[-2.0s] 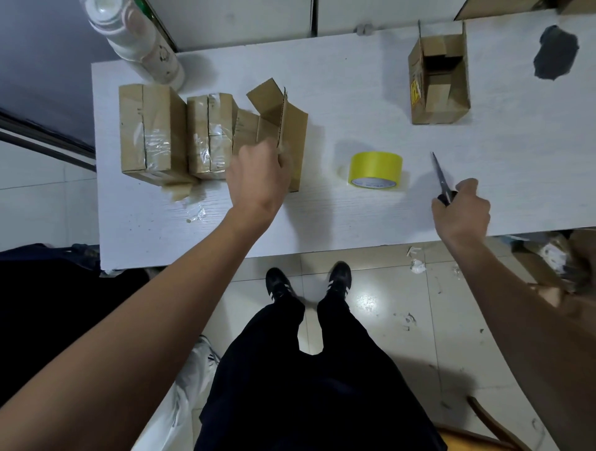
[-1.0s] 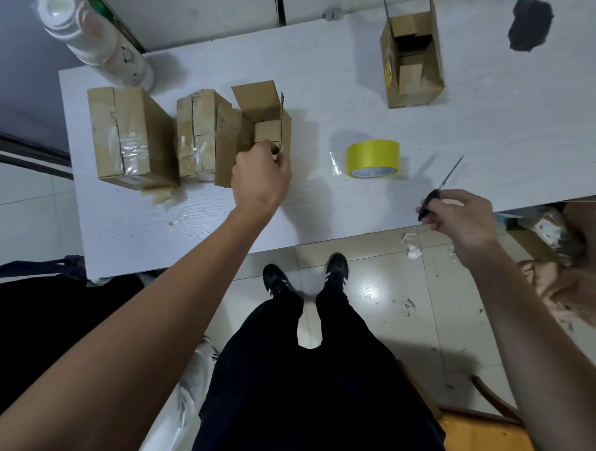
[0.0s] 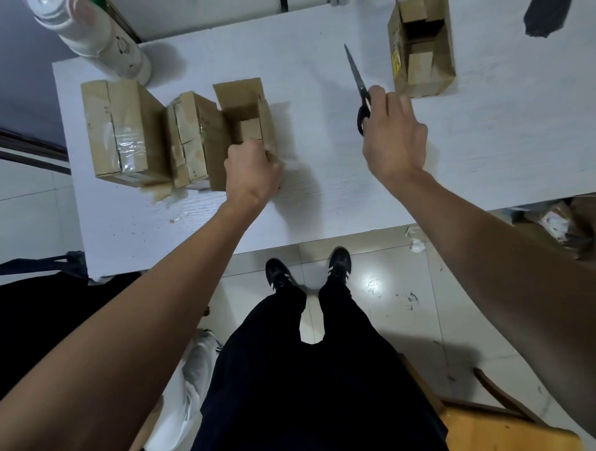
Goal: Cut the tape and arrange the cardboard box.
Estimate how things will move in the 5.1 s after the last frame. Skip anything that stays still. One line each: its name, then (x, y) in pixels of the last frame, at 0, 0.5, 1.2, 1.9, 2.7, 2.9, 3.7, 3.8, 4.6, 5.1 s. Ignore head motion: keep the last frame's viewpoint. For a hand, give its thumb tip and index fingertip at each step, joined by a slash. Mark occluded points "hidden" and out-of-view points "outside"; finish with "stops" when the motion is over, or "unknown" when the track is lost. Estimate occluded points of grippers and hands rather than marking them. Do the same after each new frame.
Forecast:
black-handled scissors: (363, 97) (378, 94) (291, 184) (324, 214) (336, 202) (338, 202) (348, 205) (347, 207) (435, 177) (414, 169)
yellow tape roll: (364, 155) (364, 155) (364, 155) (364, 155) (364, 155) (364, 155) (361, 155) (360, 156) (362, 156) (351, 159)
small plain cardboard box: (249, 126) (246, 129) (246, 130) (244, 121) (257, 134) (254, 134) (248, 139) stops
small taped cardboard box: (197, 139) (195, 135) (195, 135) (195, 135) (211, 117) (201, 115) stops
left hand: (259, 156)/(260, 170) (263, 153)/(261, 174) (261, 156)/(260, 173) (255, 148)/(253, 163) (264, 177)/(268, 169) (264, 175)/(267, 162) (324, 175)/(320, 168) (327, 173)/(323, 168) (310, 195)/(310, 177) (301, 205)/(297, 192)
right hand: (382, 127)/(378, 99) (376, 87)/(395, 79) (287, 196)/(287, 195) (323, 236)/(314, 188) (328, 222)/(316, 182) (330, 226)/(317, 183) (345, 224)/(332, 187) (341, 226)/(327, 186) (414, 183)/(444, 195) (409, 193)/(426, 181)

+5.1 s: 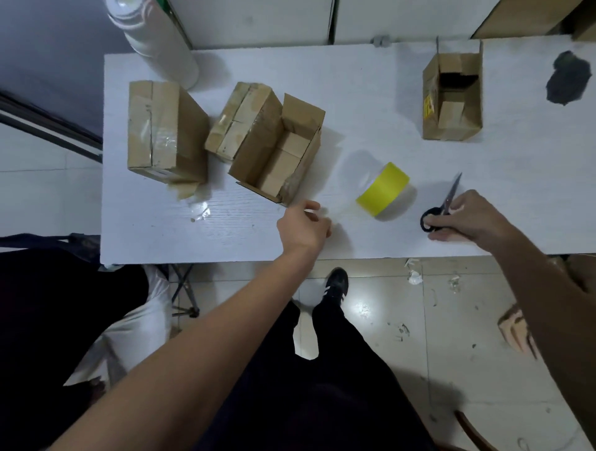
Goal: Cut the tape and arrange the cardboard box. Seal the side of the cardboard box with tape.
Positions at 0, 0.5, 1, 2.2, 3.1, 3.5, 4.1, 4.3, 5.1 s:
black-handled scissors: (443, 207) (415, 227) stops
yellow tape roll: (383, 189) (356, 208) (342, 219) (408, 198) (411, 201) (447, 189) (417, 177) (399, 202) (398, 274)
small plain cardboard box: (280, 152) (273, 158) (274, 157) (288, 179) (297, 194) (315, 213) (297, 256) stops
left hand: (323, 223)/(320, 211) (301, 233)/(303, 237) (329, 239)/(324, 233) (286, 193)/(271, 193) (290, 199)/(290, 193) (309, 211)/(311, 201) (298, 136)/(346, 152) (326, 181)/(345, 171) (297, 248)/(296, 205)
right hand: (426, 227)/(443, 219) (287, 131)/(295, 96) (323, 209)/(331, 202) (328, 163)/(320, 145) (399, 211)/(410, 194) (408, 195)/(445, 189) (431, 164)/(440, 171) (417, 198)/(430, 196) (337, 264)/(357, 183)

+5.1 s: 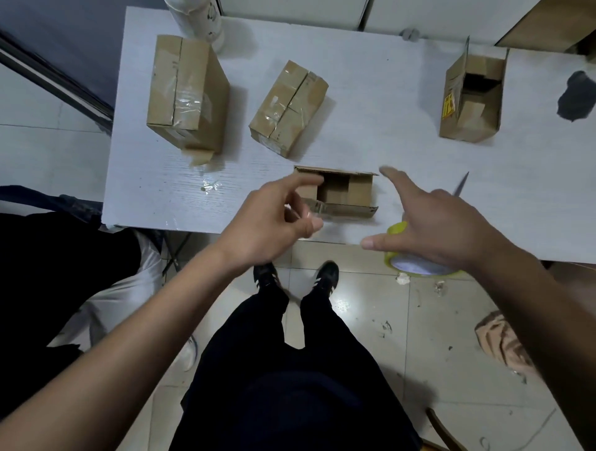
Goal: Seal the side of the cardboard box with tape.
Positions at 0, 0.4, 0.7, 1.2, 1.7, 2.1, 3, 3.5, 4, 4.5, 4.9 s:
yellow tape roll: (422, 251) (377, 248) (372, 231) (370, 222) (358, 213) (349, 213) (389, 183) (473, 121) outside outside (496, 127)
small plain cardboard box: (335, 192) (332, 192) (328, 192) (325, 191) (317, 191) (311, 191) (315, 196) (328, 141) (337, 53) (323, 70) (329, 144)
left hand: (318, 220)/(321, 179) (302, 216)/(308, 184) (302, 198)/(305, 192) (289, 188)/(293, 191) (280, 189)/(282, 187) (276, 185)/(278, 189) (315, 221)/(316, 162) (326, 193)/(360, 59) (313, 153)/outside (267, 180)/outside (292, 210)/(293, 104)
right hand: (357, 240)/(382, 166) (334, 230)/(344, 176) (336, 202)/(348, 190) (326, 195)/(358, 193) (320, 183)/(341, 178) (324, 181)/(331, 178) (327, 187)/(328, 189) (427, 112)/(506, 140) (493, 11)/outside outside (440, 130)/(496, 141)

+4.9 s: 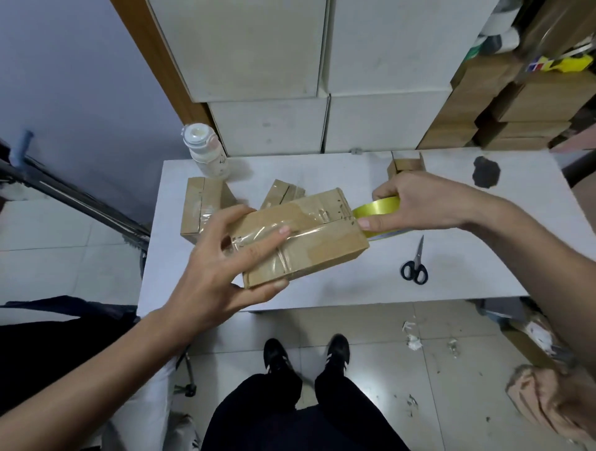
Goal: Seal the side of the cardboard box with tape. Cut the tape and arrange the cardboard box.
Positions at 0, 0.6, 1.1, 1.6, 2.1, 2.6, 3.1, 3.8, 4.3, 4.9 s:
black-handled scissors: (416, 263) (416, 263) (416, 263) (416, 263) (416, 263) (412, 261) (410, 277) (397, 279) (318, 285) (320, 277)
yellow tape roll: (382, 217) (349, 275) (341, 272) (352, 262) (346, 258) stops
small plain cardboard box: (298, 237) (298, 280) (297, 273) (286, 268) (291, 261) (287, 259) (282, 263) (285, 262) stops
left hand: (285, 273)/(278, 221) (280, 309)/(311, 260) (278, 303)/(316, 261) (265, 294)/(302, 258) (271, 286)/(305, 250) (269, 285)/(305, 246) (265, 289)/(302, 250) (267, 286)/(304, 250) stops
right hand: (354, 222)/(395, 220) (333, 276)/(364, 273) (345, 272)/(365, 274) (346, 258)/(365, 264) (371, 235)/(377, 241) (411, 277)/(423, 269) (407, 277)/(432, 273) (393, 281)/(392, 282) (307, 298)/(309, 295) (312, 297)/(308, 280)

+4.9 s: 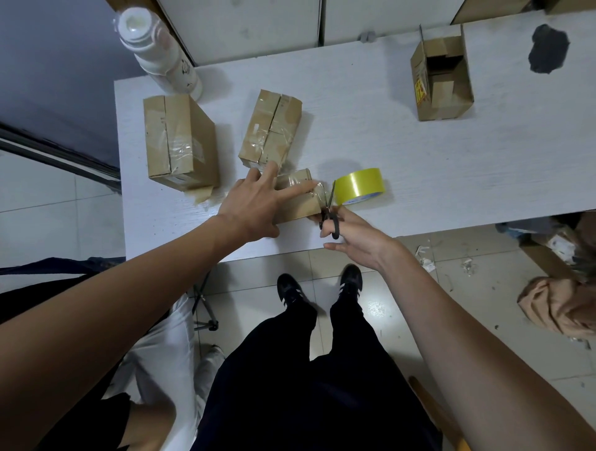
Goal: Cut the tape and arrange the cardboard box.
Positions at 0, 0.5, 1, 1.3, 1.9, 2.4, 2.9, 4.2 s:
black-handled scissors: (330, 214) (337, 209) (361, 204) (402, 184) (429, 176) (421, 177) stops
yellow tape roll: (359, 186) (359, 186) (359, 186) (359, 186) (359, 186) (310, 183) (342, 155) (365, 191)
small plain cardboard box: (289, 197) (287, 210) (280, 212) (267, 217) (263, 215) (266, 216) (265, 215) (245, 211)
left hand: (270, 231)/(310, 179) (275, 242)/(317, 192) (272, 241)/(311, 196) (257, 247)/(294, 198) (257, 248)/(290, 195) (260, 247)/(289, 195) (266, 246)/(294, 185) (264, 229)/(252, 179)
right hand: (322, 237)/(315, 217) (331, 210)/(329, 197) (367, 226)/(348, 180) (405, 205)/(406, 198) (411, 188)/(429, 195) (304, 210)/(304, 178) (335, 179)/(331, 177) (376, 180)/(366, 173)

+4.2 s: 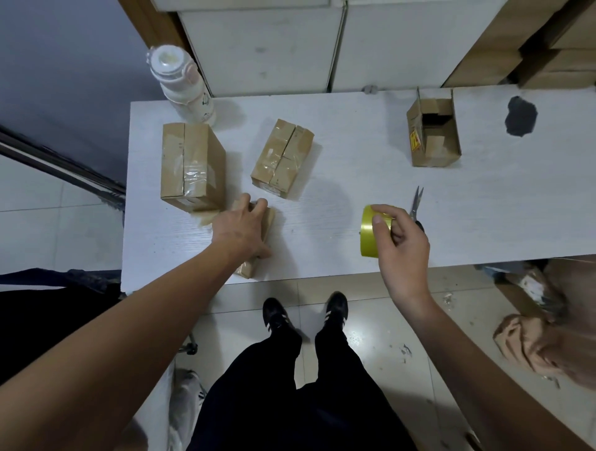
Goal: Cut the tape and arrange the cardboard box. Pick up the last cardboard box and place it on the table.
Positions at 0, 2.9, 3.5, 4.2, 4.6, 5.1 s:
yellow tape roll: (375, 232) hidden (573, 156) outside stops
small plain cardboard box: (251, 237) (247, 211) stops
open cardboard box with yellow label: (433, 131) (433, 131) (437, 127) (484, 158) (481, 191) (500, 188)

